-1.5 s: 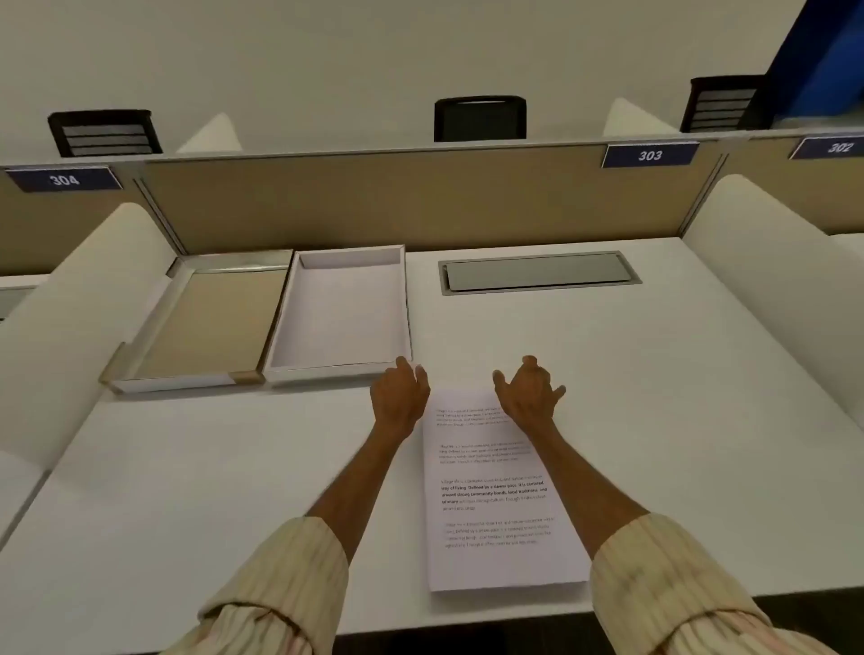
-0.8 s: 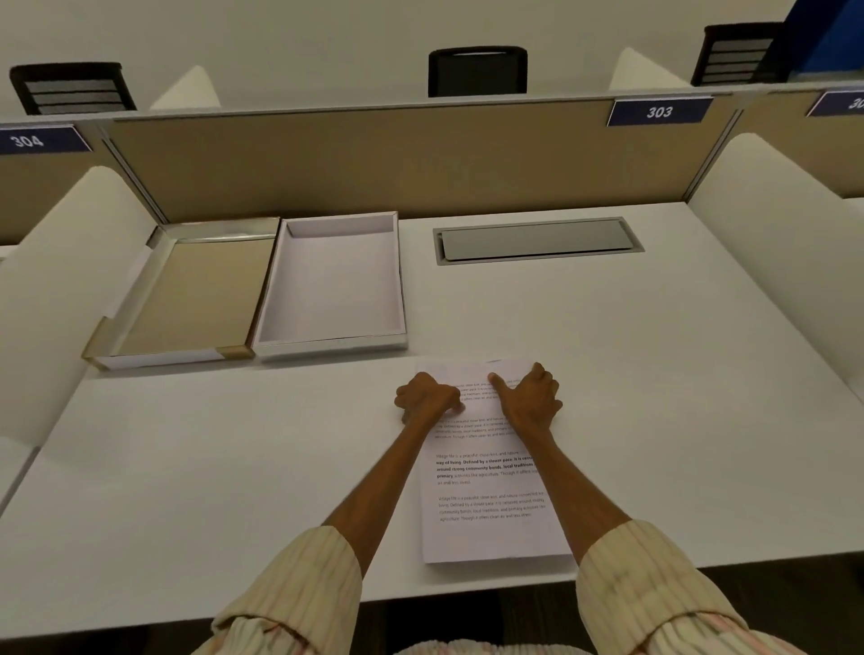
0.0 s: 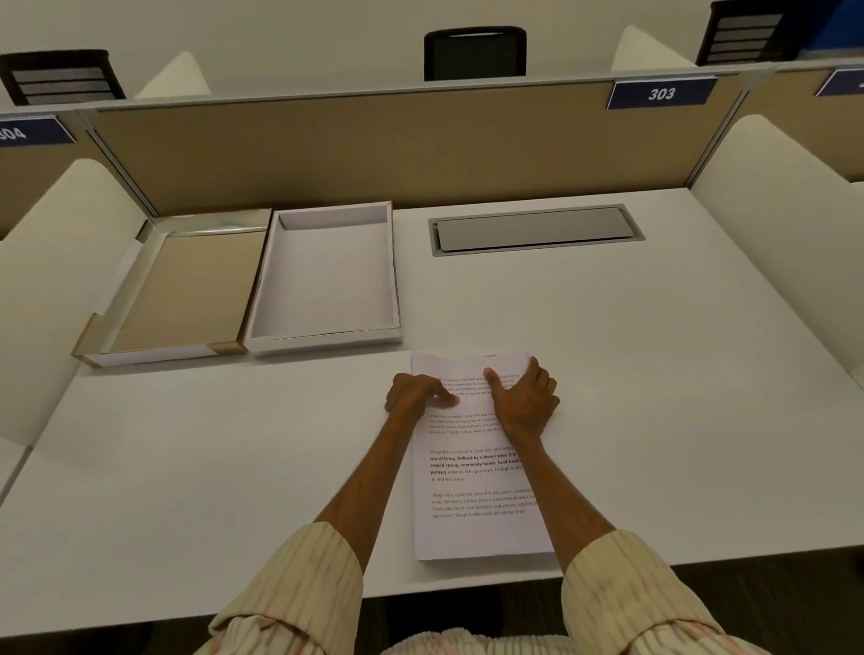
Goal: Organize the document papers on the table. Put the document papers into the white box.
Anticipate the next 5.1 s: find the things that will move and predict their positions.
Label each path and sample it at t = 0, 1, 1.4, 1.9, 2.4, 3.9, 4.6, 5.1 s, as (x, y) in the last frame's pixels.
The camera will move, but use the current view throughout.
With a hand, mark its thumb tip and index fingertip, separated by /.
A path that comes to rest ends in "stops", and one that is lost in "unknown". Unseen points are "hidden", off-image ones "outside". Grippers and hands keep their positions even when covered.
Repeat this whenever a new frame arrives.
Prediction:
stack of printed papers: (479, 452) (476, 383) (461, 359) (460, 357) (458, 353) (410, 330) (332, 262) (327, 270)
left hand: (460, 398)/(429, 393) (449, 346)/(426, 330) (434, 331)/(406, 294) (423, 295)/(389, 288) (427, 314)/(395, 293) (368, 311)/(364, 328) (305, 261)/(299, 268) (302, 271)/(290, 277)
right hand: (490, 370)/(535, 361) (524, 304)/(525, 313) (526, 297)/(520, 293) (542, 284)/(526, 274) (489, 323)/(499, 308) (446, 311)/(451, 315) (361, 247)/(377, 251) (352, 257)/(367, 264)

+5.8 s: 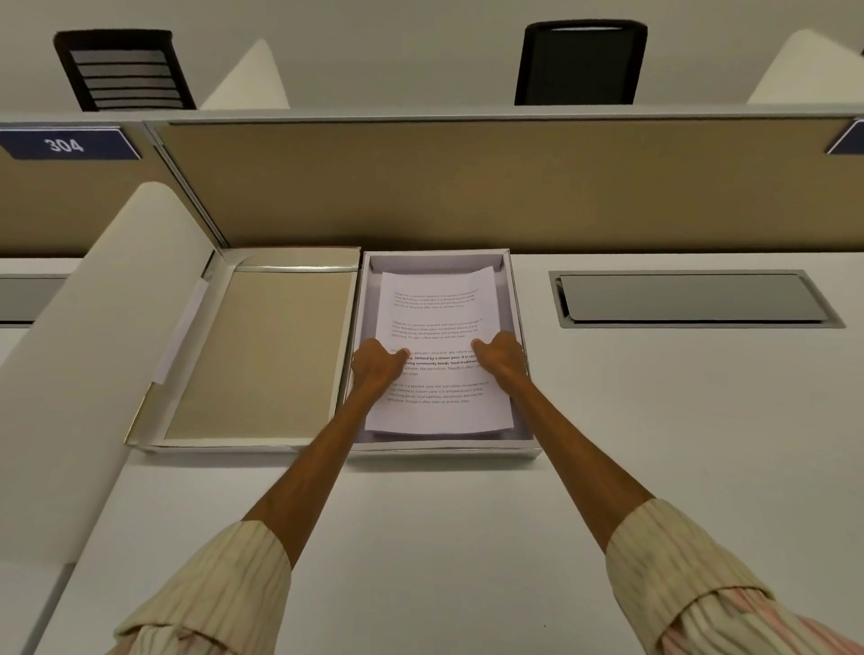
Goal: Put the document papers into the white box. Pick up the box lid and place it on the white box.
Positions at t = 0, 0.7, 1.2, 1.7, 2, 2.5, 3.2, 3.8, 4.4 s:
stack of printed papers: (439, 351) (442, 358) (442, 359) (434, 368) stops
gold-edged box lid: (258, 348) (258, 348) (258, 348) (258, 348) (258, 348) (264, 356) (251, 325) (366, 281) (413, 324)
left hand: (407, 350)/(388, 352) (400, 369)/(380, 341) (395, 369)/(383, 345) (341, 382)/(339, 366) (259, 436)/(236, 421) (253, 450)/(195, 465) (279, 431)/(204, 416) (330, 419)/(318, 394) (342, 405)/(332, 419)
right hand: (476, 339)/(484, 348) (476, 351)/(491, 346) (475, 353)/(491, 349) (432, 363)/(438, 361) (326, 413)/(339, 404) (305, 452)/(313, 463) (299, 426)/(294, 414) (326, 304)/(371, 273) (484, 342)/(484, 353)

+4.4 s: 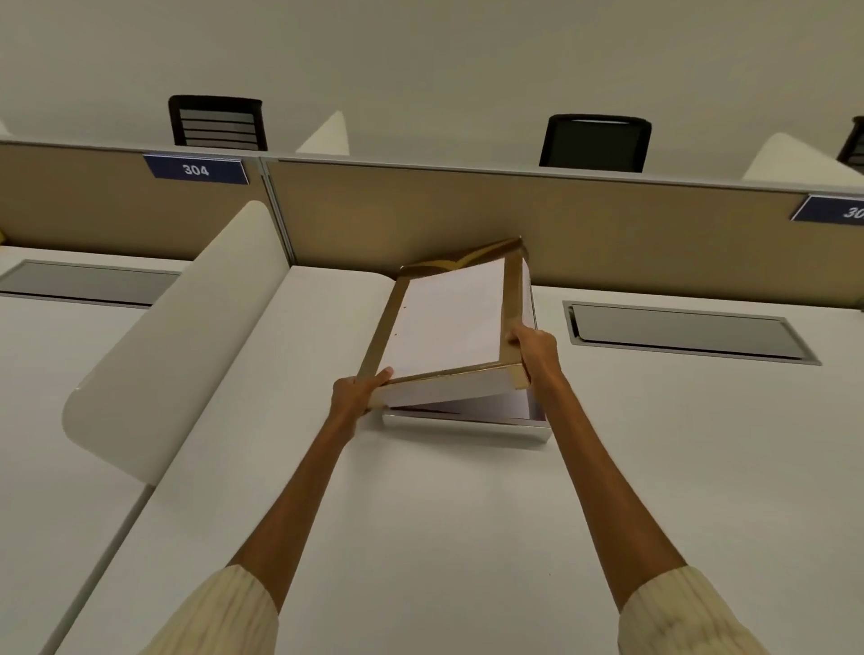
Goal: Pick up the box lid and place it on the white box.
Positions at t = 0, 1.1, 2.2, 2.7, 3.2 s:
gold-edged box lid: (448, 321) (468, 348) (468, 366) (468, 368) (469, 361)
left hand: (391, 370)/(379, 385) (412, 397)/(395, 400) (407, 296)/(404, 304) (409, 296)/(400, 300) (431, 297)/(415, 278)
right hand: (511, 326)/(509, 339) (540, 381)/(536, 387) (537, 300)/(535, 308) (538, 304)/(537, 311) (518, 303)/(533, 292)

